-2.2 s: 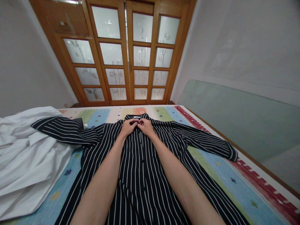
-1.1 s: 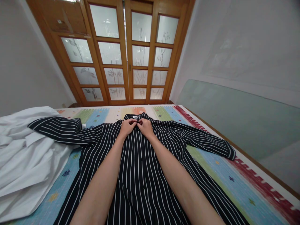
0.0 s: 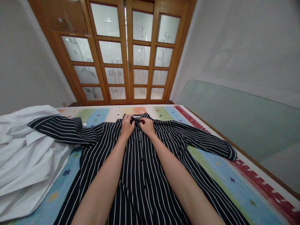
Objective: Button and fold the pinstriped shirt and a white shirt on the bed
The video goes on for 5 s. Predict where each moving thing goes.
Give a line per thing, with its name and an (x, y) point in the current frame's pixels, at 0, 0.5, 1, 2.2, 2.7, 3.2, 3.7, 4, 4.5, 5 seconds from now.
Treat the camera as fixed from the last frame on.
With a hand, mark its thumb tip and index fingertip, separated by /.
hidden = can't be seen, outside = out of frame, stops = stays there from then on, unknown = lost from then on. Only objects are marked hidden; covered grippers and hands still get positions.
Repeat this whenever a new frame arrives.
black pinstriped shirt: (142, 163) (143, 164) (142, 166) (141, 169) (142, 170) stops
left hand: (133, 121)/(135, 118) (135, 126)/(137, 126) (136, 127)/(136, 122) (138, 132)/(140, 133) (140, 130)/(141, 130) stops
right hand: (141, 123)/(138, 121) (140, 125)/(137, 125) (143, 131)/(141, 131) (142, 129)/(139, 130) (144, 129)/(140, 129) (144, 129)/(141, 129) (142, 130)/(141, 129) (142, 130)/(142, 128) (144, 129)/(142, 128) (141, 132)/(141, 130)

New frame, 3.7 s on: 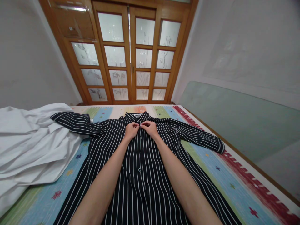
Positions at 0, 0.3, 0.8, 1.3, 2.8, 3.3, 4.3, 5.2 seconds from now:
black pinstriped shirt: (141, 160) (141, 161) (141, 160) (141, 161) (141, 161) (142, 162) (141, 167) (142, 167)
left hand: (138, 126)/(140, 126) (138, 127)/(140, 126) (139, 127)/(140, 126) (139, 127)/(140, 126) (138, 126)/(139, 127) (137, 130)/(139, 129) (139, 139)/(140, 139) (139, 137)/(141, 138)
right hand: (141, 125)/(141, 125) (142, 126)/(141, 124) (143, 125)/(141, 124) (141, 128)/(141, 126) (143, 126)/(141, 126) (144, 129)/(141, 128) (141, 136)/(142, 135) (142, 134)/(142, 137)

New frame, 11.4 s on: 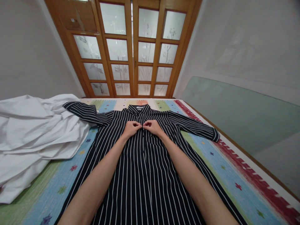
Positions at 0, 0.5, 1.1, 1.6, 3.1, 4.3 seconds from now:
left hand: (141, 126)/(141, 127) (141, 126)/(141, 127) (139, 126)/(140, 125) (138, 127)/(140, 123) (139, 128)/(140, 125) (142, 136)/(143, 136)
right hand: (143, 128)/(143, 128) (144, 127)/(143, 127) (142, 127)/(142, 128) (142, 129)/(141, 129) (138, 117)/(136, 116) (144, 132)/(146, 137)

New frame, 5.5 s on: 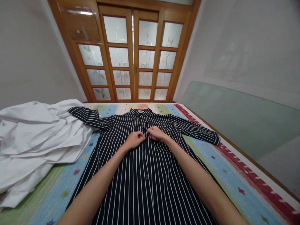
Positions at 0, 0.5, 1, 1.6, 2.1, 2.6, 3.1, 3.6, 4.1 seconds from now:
right hand: (147, 132)/(148, 135) (146, 136)/(148, 139) (146, 135)/(146, 137) (146, 137)/(146, 139) (146, 137)/(146, 138) (146, 137)/(146, 138) (145, 140)/(145, 139) stops

